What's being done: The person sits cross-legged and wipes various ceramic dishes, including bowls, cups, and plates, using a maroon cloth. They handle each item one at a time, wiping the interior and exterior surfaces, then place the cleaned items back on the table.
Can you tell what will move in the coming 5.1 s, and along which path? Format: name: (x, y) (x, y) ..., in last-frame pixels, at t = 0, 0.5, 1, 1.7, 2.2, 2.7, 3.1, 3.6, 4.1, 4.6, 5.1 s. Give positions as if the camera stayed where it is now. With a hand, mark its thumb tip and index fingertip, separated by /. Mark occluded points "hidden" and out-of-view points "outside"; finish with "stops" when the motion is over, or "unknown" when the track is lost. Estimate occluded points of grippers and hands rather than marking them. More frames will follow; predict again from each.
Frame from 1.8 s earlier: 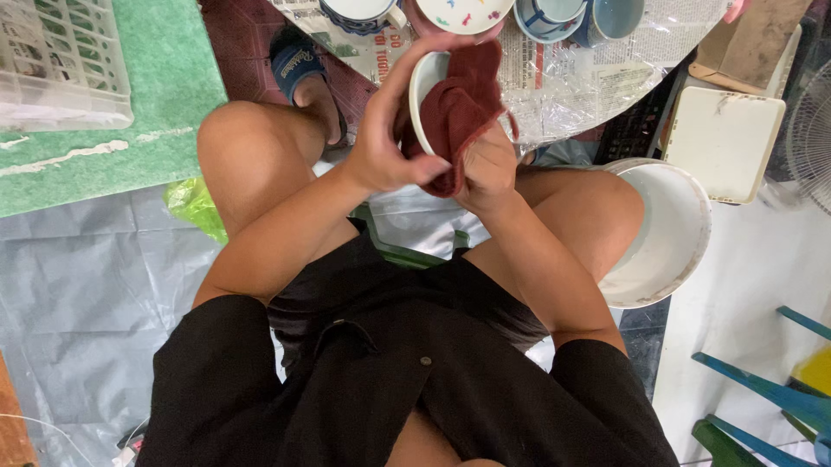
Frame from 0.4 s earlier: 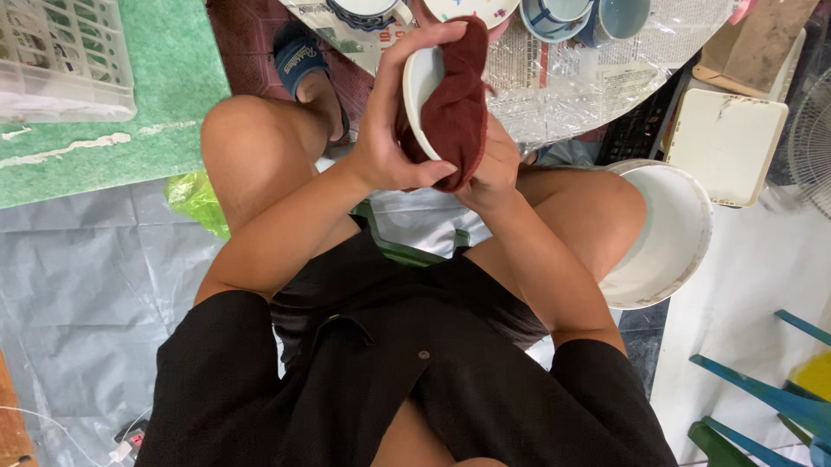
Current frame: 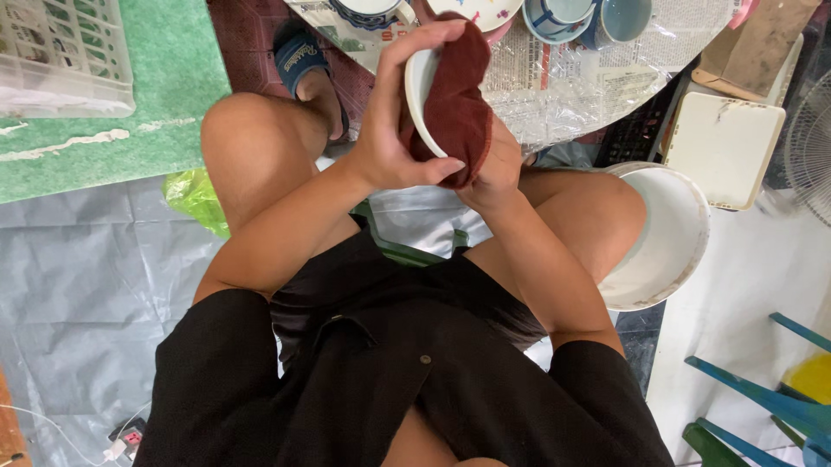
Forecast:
maroon cloth: (458, 106) (450, 114) (431, 148) (467, 108) (469, 143) (458, 132) (495, 123) (509, 114) (511, 120) (477, 77) (466, 115)
small white dish: (428, 104) (397, 150) (349, 192) (424, 121) (440, 121) (429, 128) (452, 112) (454, 110) (475, 137) (465, 137) (439, 142)
left hand: (458, 167)/(432, 40) (418, 202)/(389, 68) (388, 250)/(328, 96) (428, 169)/(476, 27) (417, 156)/(479, 67) (409, 153)/(463, 80) (409, 158)/(452, 74) (424, 114)/(427, 138) (447, 134)/(444, 158) (443, 115)/(463, 143) (433, 126)/(441, 152)
right hand: (425, 149)/(441, 126) (464, 137)/(434, 100) (379, 196)/(384, 123) (449, 154)/(443, 122) (445, 193)/(448, 169) (444, 168)/(459, 139) (438, 161)/(459, 152) (467, 155)/(492, 136) (448, 159)/(499, 119) (413, 169)/(471, 99) (451, 138)/(479, 102)

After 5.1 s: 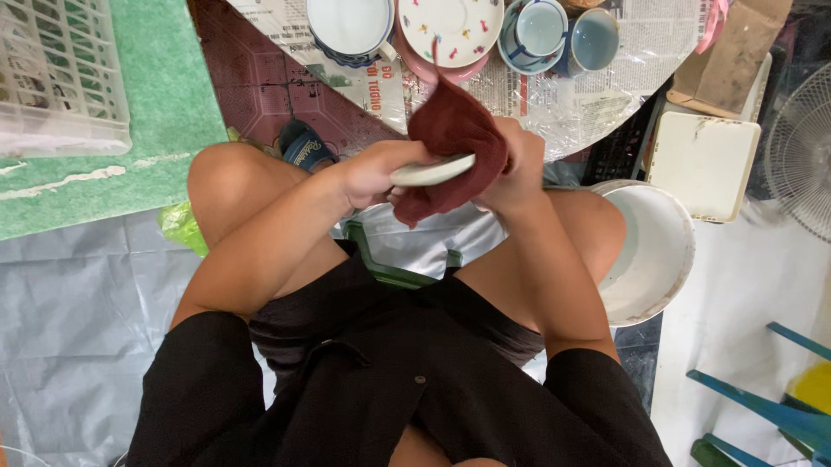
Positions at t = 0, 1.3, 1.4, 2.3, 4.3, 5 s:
maroon cloth: (457, 145) (444, 139) (469, 145) (491, 194) (631, 381) (714, 407)
small white dish: (434, 170) (372, 126) (322, 85) outside (295, 1) (295, 1)
tan cup with white interior: outside outside outside outside (716, 203) (793, 345)
left hand: (427, 155)/(435, 179) (344, 78)/(347, 96) (287, 57)/(309, 73) (284, 28)/(284, 42) (632, 197)/(639, 170) (643, 285)/(704, 230)
right hand: (444, 167)/(468, 133) (438, 176)/(465, 130) (466, 175)/(498, 124) (405, 253)/(425, 202) (681, 361)/(702, 354) outside/(762, 371)

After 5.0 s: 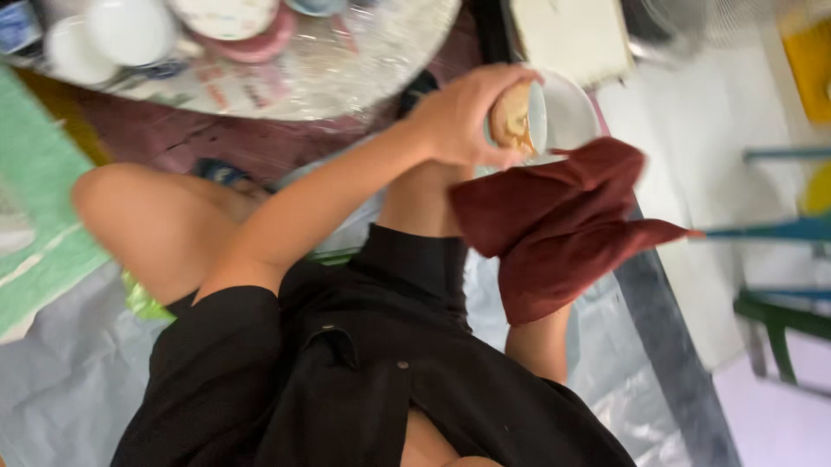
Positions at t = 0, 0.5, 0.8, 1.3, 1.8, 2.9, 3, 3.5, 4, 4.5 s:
maroon cloth: (558, 227) (317, 144) (325, 203) (303, 146) (344, 214) (350, 190) (338, 195) (325, 191) (312, 148) (357, 97)
tan cup with white interior: (517, 118) (301, 148) (301, 157) (285, 154) (301, 155) (294, 163) (297, 158) (301, 160) (247, 143) (238, 137)
left hand: (513, 155)/(533, 74) (270, 129)/(310, 114) (301, 160)/(300, 136) (248, 119)/(306, 132) (306, 170)/(298, 137) (305, 185)/(290, 139) (303, 172)/(301, 140) (297, 161)/(305, 143) (207, 163)/(232, 108) (274, 170)/(184, 101)
right hand: (686, 234)/(585, 172) (316, 166)/(308, 155) (320, 162)/(305, 148) (334, 174)/(304, 158) (322, 155)/(312, 144) (327, 149)/(319, 142) (321, 153)/(310, 143) (313, 170)/(299, 154) (362, 137)/(318, 105) (417, 117)/(376, 83)

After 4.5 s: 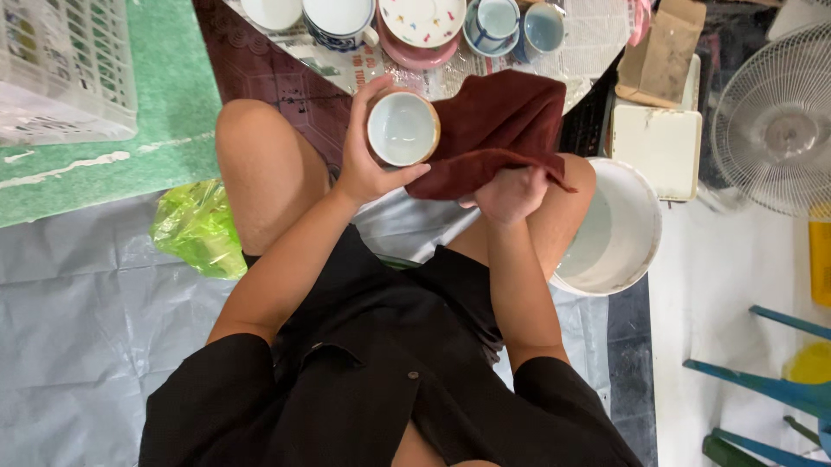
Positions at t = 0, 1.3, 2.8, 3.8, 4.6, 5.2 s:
maroon cloth: (493, 134) (460, 166) (405, 176) (428, 183) (462, 147) (455, 185)
tan cup with white interior: (403, 128) (435, 168) hidden hidden (426, 139) (415, 170)
left hand: (423, 167)/(383, 83) (447, 195)/(426, 134) (429, 158)/(446, 144) (440, 165)/(451, 155) (442, 175)/(429, 103) (419, 196)/(434, 136)
right hand: (541, 169)/(514, 129) (430, 160)/(429, 128) (405, 181)/(412, 158) (416, 166)/(430, 117) (434, 138)/(433, 108) (443, 183)/(440, 176)

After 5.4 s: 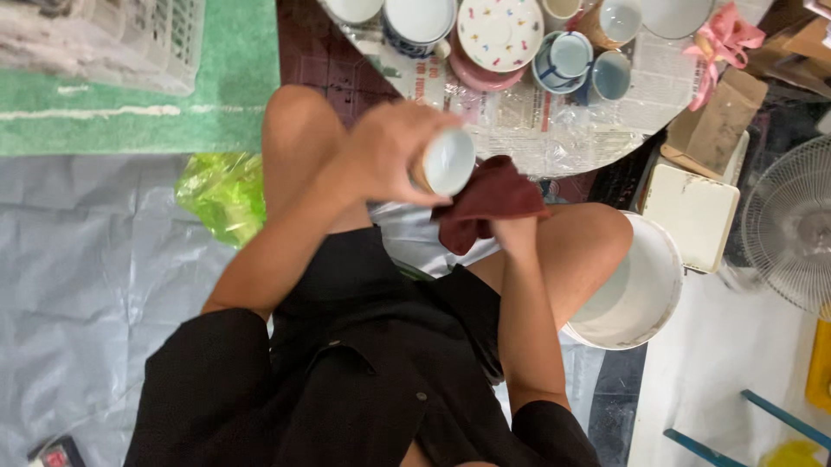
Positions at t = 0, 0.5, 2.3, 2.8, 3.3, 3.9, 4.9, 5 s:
maroon cloth: (487, 202) (519, 182) (522, 146) (529, 220) (563, 375) (631, 411) (493, 286) (514, 305)
shallow white bowl with blue pattern: hidden outside hidden hidden hidden (698, 322) (633, 389) (637, 399)
right hand: (465, 191)/(481, 182) (519, 206)/(500, 184) (489, 185)/(492, 121) (491, 240)/(488, 194) (530, 361)/(528, 311) (580, 374)/(603, 334) (457, 333)/(464, 314) (469, 337)/(480, 330)

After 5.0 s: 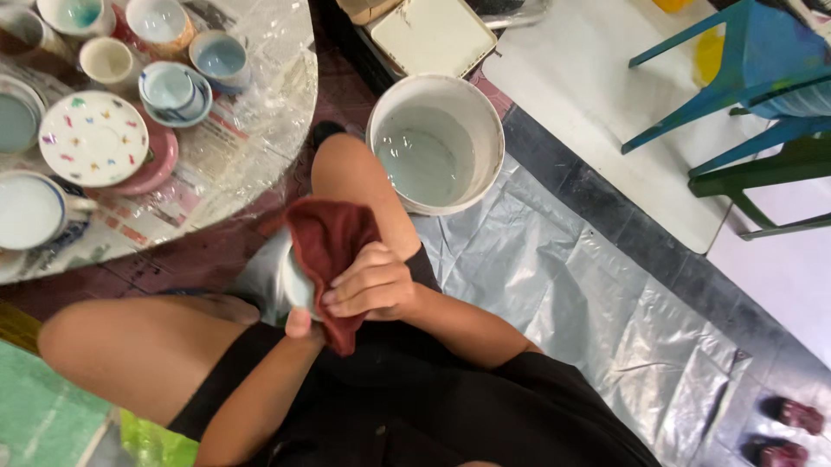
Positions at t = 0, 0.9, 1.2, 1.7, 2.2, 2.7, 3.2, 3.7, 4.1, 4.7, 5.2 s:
maroon cloth: (332, 259) (326, 266) (332, 276) (318, 259) (300, 260) (230, 194) (135, 160) (166, 160) (195, 180) (262, 194) (261, 151)
shallow white bowl with blue pattern: (297, 276) (284, 290) (295, 279) (287, 266) (258, 252) (169, 188) (84, 176) (124, 176) (150, 172) (224, 152) (226, 125)
left hand: (285, 294)/(316, 233) (257, 311)/(312, 228) (274, 308)/(326, 234) (266, 299)/(301, 216) (270, 287)/(242, 202) (231, 228)/(145, 137) (101, 208)/(75, 118) (152, 207)/(105, 139) (160, 197)/(143, 134) (148, 174)/(163, 143) (151, 167)/(165, 155)
right hand: (337, 314)/(326, 305) (342, 322)/(333, 306) (337, 328)/(317, 314) (321, 299)/(306, 285) (291, 271)/(274, 240) (226, 207)/(233, 196) (150, 189)/(140, 173) (178, 186)/(174, 175) (201, 190)/(182, 165) (245, 139)/(228, 108) (264, 96)/(244, 102)

